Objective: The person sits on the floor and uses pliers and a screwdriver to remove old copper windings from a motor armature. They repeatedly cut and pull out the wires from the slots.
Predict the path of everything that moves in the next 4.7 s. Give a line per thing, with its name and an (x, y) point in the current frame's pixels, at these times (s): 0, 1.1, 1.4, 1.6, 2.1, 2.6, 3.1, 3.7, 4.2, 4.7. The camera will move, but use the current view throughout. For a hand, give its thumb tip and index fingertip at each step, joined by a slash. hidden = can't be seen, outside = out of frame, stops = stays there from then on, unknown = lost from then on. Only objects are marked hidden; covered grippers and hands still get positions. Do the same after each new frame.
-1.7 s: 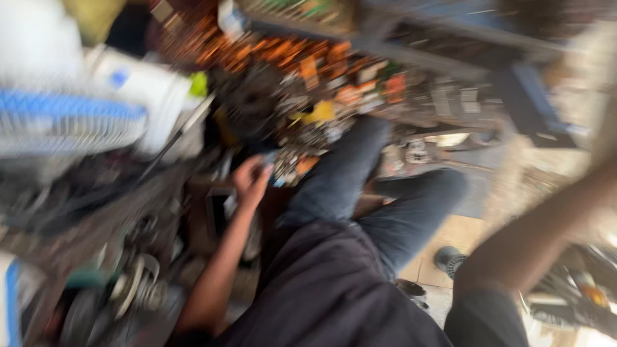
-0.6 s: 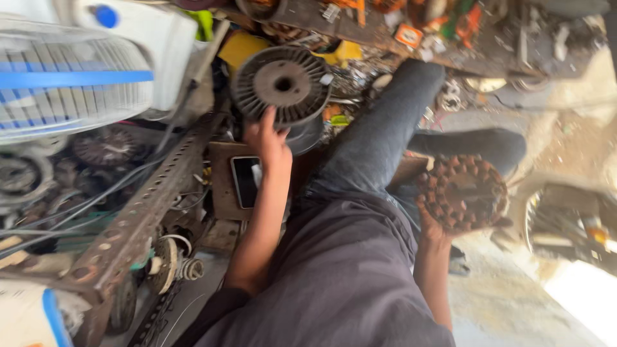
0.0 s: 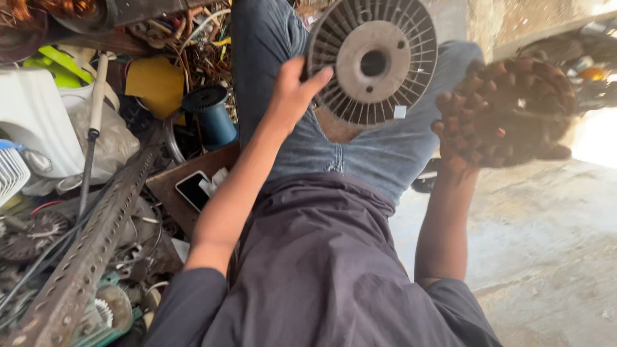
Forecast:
large grey ribbed plastic spool: (372, 63) (366, 105) (354, 101) stops
copper-wound motor armature with shaft: (509, 113) (397, 107) (387, 103) (382, 107) (374, 109) (382, 95) (388, 86) (384, 90) (392, 90) (385, 88)
left hand: (326, 77)/(326, 70) (399, 117)/(399, 104) (392, 125)/(397, 109) (392, 128)/(399, 102) (389, 88)/(387, 71) (395, 91)/(405, 80) (398, 84)/(399, 84) (403, 92)/(395, 87) (396, 96)/(402, 82) (391, 95)/(395, 88)
right hand: (515, 124)/(489, 86) (497, 120)/(446, 74) (453, 110)/(455, 83) (407, 112)/(413, 93) (407, 108)/(409, 92) (406, 100)/(412, 90) (401, 98)/(411, 91) (400, 102)/(410, 96) (411, 100)/(423, 93) (408, 96)/(421, 87)

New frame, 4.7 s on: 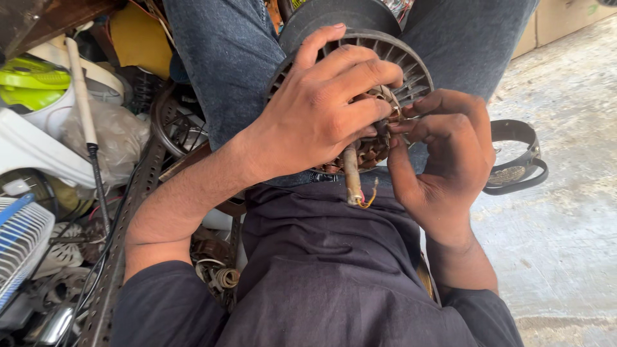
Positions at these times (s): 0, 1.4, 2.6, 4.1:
left hand: (374, 125)/(378, 114) (369, 114)/(368, 112) (381, 115)/(379, 112) (387, 124)/(393, 120)
right hand: (396, 136)/(414, 133) (406, 129)/(424, 129) (386, 144)/(398, 131) (402, 154)/(409, 132)

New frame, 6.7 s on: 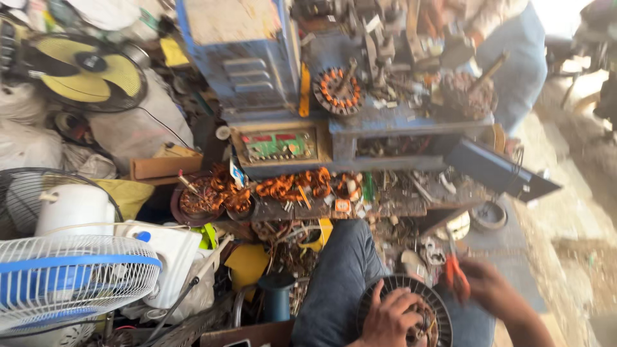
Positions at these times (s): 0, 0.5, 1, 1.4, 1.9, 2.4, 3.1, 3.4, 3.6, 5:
orange-handled scissors: (455, 271) outside outside (451, 346) outside outside outside outside outside outside
left hand: (427, 337)/(416, 320) outside/(412, 330) (426, 339)/(414, 322) (425, 335)/(413, 319) (426, 340)/(419, 323) (425, 339)/(418, 323) (427, 338)/(419, 324) (426, 338)/(418, 323) (426, 338)/(418, 324) (423, 333)/(416, 319)
right hand: (456, 283)/(448, 268) outside outside outside outside outside outside outside outside outside

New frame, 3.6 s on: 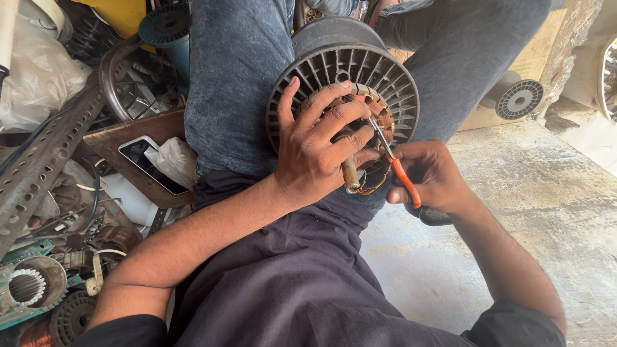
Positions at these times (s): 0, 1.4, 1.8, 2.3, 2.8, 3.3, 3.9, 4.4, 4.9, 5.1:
copper-wound motor armature with shaft: (351, 125) (350, 129) (350, 132) (342, 140) (342, 135) (336, 141) (342, 139) stops
orange-handled scissors: (397, 167) (389, 164) (389, 162) (376, 156) (380, 140) (384, 154) (389, 157) (389, 156) (386, 154) (386, 149)
left hand: (379, 155)/(370, 138) (375, 154)/(367, 136) (376, 155)/(368, 137) (363, 158)/(368, 127) (378, 105)/(376, 67) (378, 124)/(372, 86) (386, 124)/(373, 100) (380, 121)/(367, 101) (382, 119)/(367, 104) (380, 115)/(364, 97)
right hand: (387, 199)/(395, 182) (374, 194)/(379, 179) (374, 189)/(371, 167) (362, 175)/(366, 154) (364, 165)/(367, 151) (368, 178)/(371, 166) (373, 181)/(373, 164) (373, 178)/(374, 163) (372, 169)/(378, 160) (371, 160)/(375, 145)

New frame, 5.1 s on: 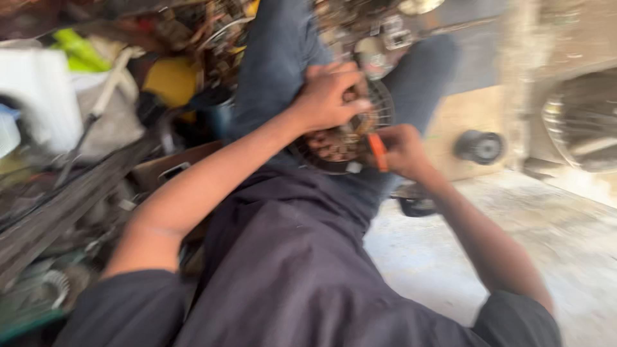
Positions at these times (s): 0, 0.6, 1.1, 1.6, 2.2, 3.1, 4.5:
copper-wound motor armature with shaft: (339, 130) (347, 111) (338, 103) (339, 99) (337, 99) (335, 103) (332, 104)
orange-handled scissors: (376, 148) (386, 138) (382, 141) (382, 139) (374, 144) (378, 141) (371, 139)
left hand: (365, 106)/(352, 95) (348, 130)/(350, 108) (358, 107)/(353, 91) (359, 104)/(356, 90) (357, 105)/(354, 86) (355, 109)/(354, 84) (353, 112)/(351, 87)
right hand: (365, 158)/(367, 148) (376, 160)/(381, 156) (376, 165)/(376, 155) (376, 163)/(376, 153) (364, 165)/(365, 154) (370, 161)/(372, 150) (355, 157)/(366, 146)

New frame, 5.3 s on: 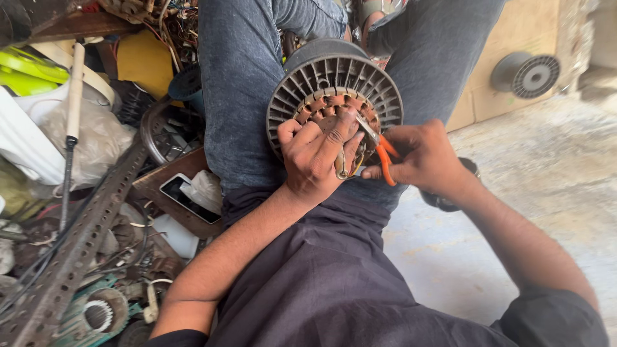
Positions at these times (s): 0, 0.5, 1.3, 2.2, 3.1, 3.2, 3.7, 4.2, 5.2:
copper-wound motor armature with shaft: (336, 128) (341, 129) (338, 122) (330, 118) (326, 121) (325, 122) (321, 123) (325, 123) (330, 127)
orange-handled scissors: (380, 146) (381, 141) (390, 164) (401, 154) (388, 151) (386, 152) (379, 147) (377, 142) (370, 179)
left hand: (359, 134)/(350, 105) (356, 133)/(346, 104) (359, 129)/(346, 98) (353, 129)/(341, 95) (351, 127)/(337, 94) (350, 128)/(338, 96) (349, 130)/(333, 96) (349, 129)/(336, 96) (352, 131)/(338, 97)
right hand: (367, 173)/(389, 156) (380, 168)/(396, 148) (384, 199)/(389, 182) (396, 186)/(409, 179) (379, 187)/(389, 168) (379, 185)/(390, 160) (369, 181)/(381, 157) (374, 165)/(384, 144) (367, 209)/(389, 181)

